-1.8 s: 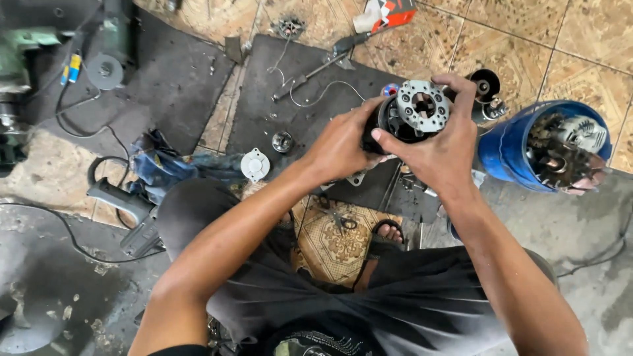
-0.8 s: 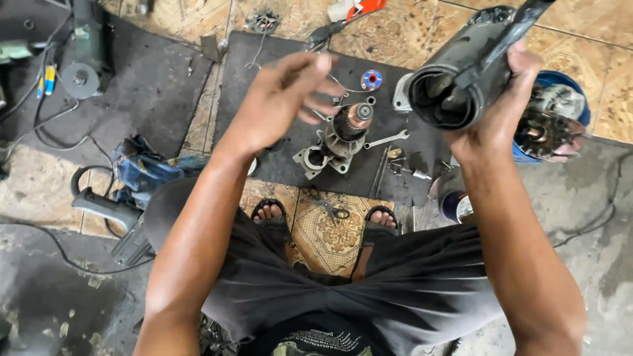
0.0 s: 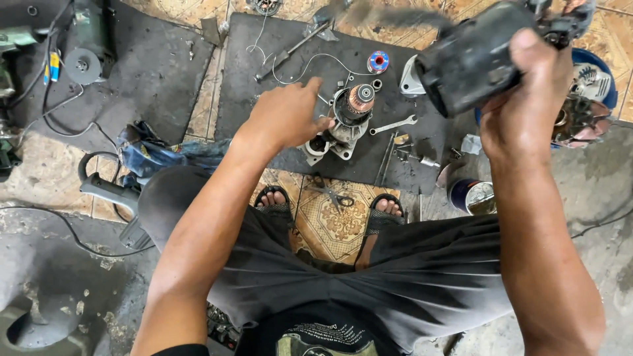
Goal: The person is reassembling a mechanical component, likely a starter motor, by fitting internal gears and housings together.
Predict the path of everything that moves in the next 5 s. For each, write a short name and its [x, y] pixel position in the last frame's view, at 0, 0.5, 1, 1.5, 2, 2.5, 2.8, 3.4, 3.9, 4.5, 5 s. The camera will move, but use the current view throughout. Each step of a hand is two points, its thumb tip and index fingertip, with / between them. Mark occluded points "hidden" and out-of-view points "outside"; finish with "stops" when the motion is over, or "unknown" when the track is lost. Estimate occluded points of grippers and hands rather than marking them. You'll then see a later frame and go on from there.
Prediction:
black cylindrical motor housing with brush plate: [480, 59] [435, 72] [419, 74] [395, 84] [394, 81] [391, 84] [391, 81] [391, 87] [404, 76] [446, 60] [436, 54]
copper armature in silver drive housing: [344, 121] [346, 138] stops
left hand: [326, 121]/[311, 87] [310, 91]/[301, 52] [361, 103]/[354, 51] [384, 129]/[391, 50] [391, 90]/[379, 81] [385, 66]/[374, 105] [383, 63]/[371, 101] [389, 72]/[392, 94] [373, 42]/[372, 99] outside outside
right hand: [526, 42]/[509, 28] [446, 88]/outside [420, 92]/outside [393, 111]/[461, 2] [424, 63]/[439, 8] [432, 46]/[421, 37] [432, 45]/[419, 33] [432, 52]/[421, 42] [429, 53]/[418, 38] [480, 30]/[440, 32] [472, 21]/[434, 25]

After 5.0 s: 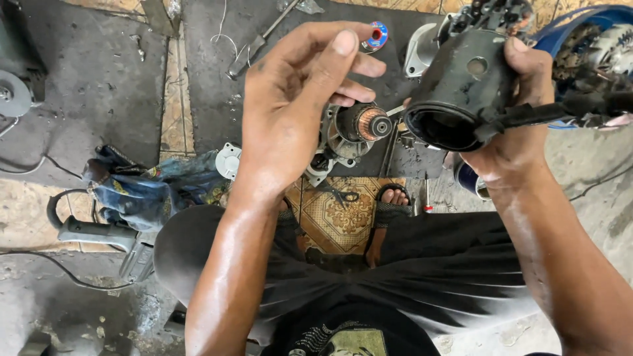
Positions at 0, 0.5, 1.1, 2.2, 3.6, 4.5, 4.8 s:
black cylindrical motor housing with brush plate: [463, 89] [464, 101] [487, 98] [513, 96] [485, 101] [478, 98] [506, 96]
left hand: [343, 52]/[366, 37] [349, 62]/[365, 48] [354, 72]/[366, 56] [435, 182]/[486, 100] [455, 168]/[459, 78] [428, 159]/[436, 89] [436, 151]/[473, 86]
right hand: [518, 51]/[459, 44] [519, 64]/[455, 47] [560, 53]/[484, 41] [610, 63]/[573, 26] [540, 74]/[444, 62] [590, 77]/outside [580, 103]/[571, 10]

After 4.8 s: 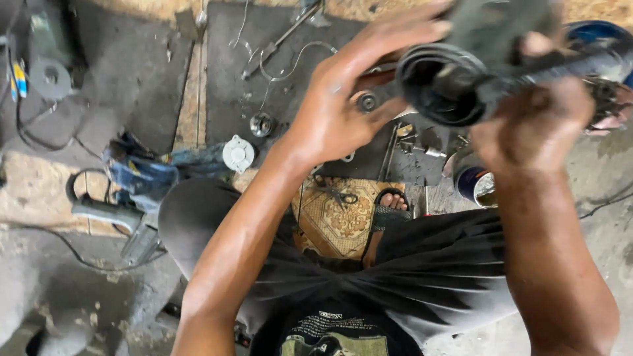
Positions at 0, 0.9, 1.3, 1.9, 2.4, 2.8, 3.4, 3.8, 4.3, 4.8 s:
black cylindrical motor housing with brush plate: [475, 59] [453, 146] [406, 128] [450, 62] [417, 47] [441, 56] [479, 63] [434, 62] [413, 70] [395, 81]
copper armature in silver drive housing: [364, 104] [364, 104] [364, 104] [364, 104] [364, 104] [364, 104] [341, 124] [342, 122] [351, 124] [356, 124]
left hand: [420, 112]/[438, 32] outside outside [351, 102]/[390, 29] [390, 98]/[381, 12] [393, 92]/outside [336, 147]/[346, 86] [347, 136]/[336, 87] [357, 132]/[329, 95] [336, 149]/[327, 95]
right hand: [531, 56]/outside [476, 113]/[454, 99] [410, 174]/[428, 95] [478, 57]/[482, 37] [454, 74]/[436, 49] [437, 103]/[455, 56] [483, 98]/[514, 47] [433, 93]/[487, 20] [417, 100]/[456, 28] [398, 112]/[434, 36]

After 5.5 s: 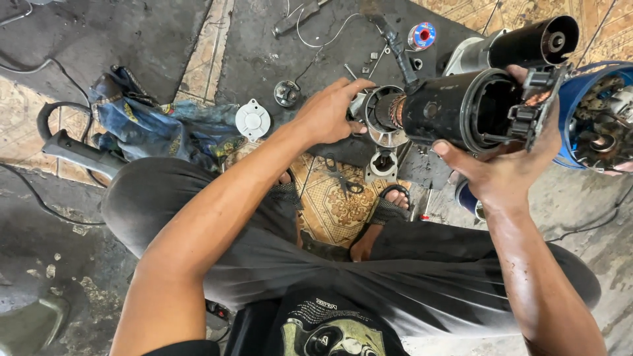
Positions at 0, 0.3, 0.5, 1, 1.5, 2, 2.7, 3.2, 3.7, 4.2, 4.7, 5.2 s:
black cylindrical motor housing with brush plate: [463, 111] [455, 111] [448, 109] [428, 102] [420, 106] [418, 105] [423, 103] [426, 101] [423, 100] [429, 95] [421, 86] [419, 94]
copper armature in silver drive housing: [384, 121] [382, 122] [381, 122] [379, 116] [373, 111] [373, 110] [374, 113] [369, 117] [371, 132] [381, 132] [388, 144] [387, 148]
left hand: [357, 132]/[371, 85] [356, 129]/[369, 85] [358, 128]/[368, 85] [354, 125]/[372, 84] [357, 123]/[375, 86] [356, 124]/[373, 82] [357, 118]/[372, 84] [385, 97]/[390, 82] [381, 96]/[386, 86] [369, 90]/[379, 79] [360, 72]/[363, 66] [370, 72]/[376, 58]
right hand: [439, 143]/[517, 74] [433, 142]/[505, 74] [425, 141]/[495, 73] [413, 132]/[470, 68] [401, 129]/[457, 77] [398, 129]/[448, 79] [419, 132]/[468, 77] [425, 136]/[472, 92] [415, 129]/[453, 61] [452, 143]/[465, 66] [387, 117]/[433, 64] [390, 121]/[433, 67]

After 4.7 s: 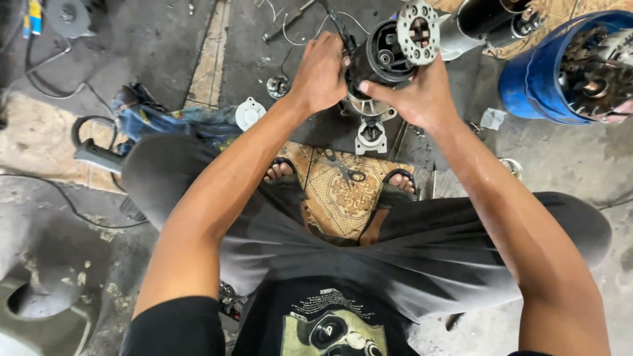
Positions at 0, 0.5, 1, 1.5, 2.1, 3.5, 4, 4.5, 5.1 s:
black cylindrical motor housing with brush plate: [388, 55] [381, 59] [379, 57] [375, 59] [375, 58] [375, 57] [371, 54] [373, 57] [374, 58]
left hand: [341, 64]/[343, 58] [350, 63]/[353, 49] [353, 55]/[354, 52] [350, 54]/[349, 51] [349, 57]/[347, 48] [339, 61]/[347, 49] [332, 43]/[319, 37] [342, 44]/[330, 36] [341, 84]/[346, 78]
right hand: [363, 91]/[394, 34] [360, 88]/[389, 33] [362, 87]/[394, 45] [345, 85]/[393, 44] [351, 86]/[388, 45] [354, 95]/[376, 48] [356, 91]/[373, 48] [353, 94]/[375, 45] [359, 93]/[374, 47]

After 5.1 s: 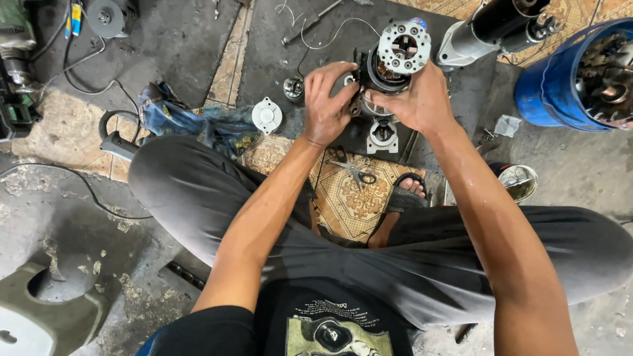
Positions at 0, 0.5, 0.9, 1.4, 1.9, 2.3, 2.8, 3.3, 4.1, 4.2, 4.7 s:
left hand: [354, 92]/[359, 86] [355, 95]/[358, 89] [355, 92]/[357, 84] [349, 65]/[335, 67] [350, 111]/[323, 112] [217, 137]/[167, 103] [423, 92]/[421, 8] [406, 92]/[412, 30] [402, 95]/[412, 36] [401, 96]/[414, 38] [407, 98]/[413, 39]
right hand: [371, 101]/[388, 57] [374, 102]/[391, 59] [373, 101]/[394, 55] [370, 98]/[407, 43] [360, 100]/[412, 40] [417, 93]/[431, 29] [432, 82]/[413, 52] [430, 73]/[407, 58] [420, 79]/[407, 65] [422, 79]/[409, 66] [409, 65]/[412, 21]

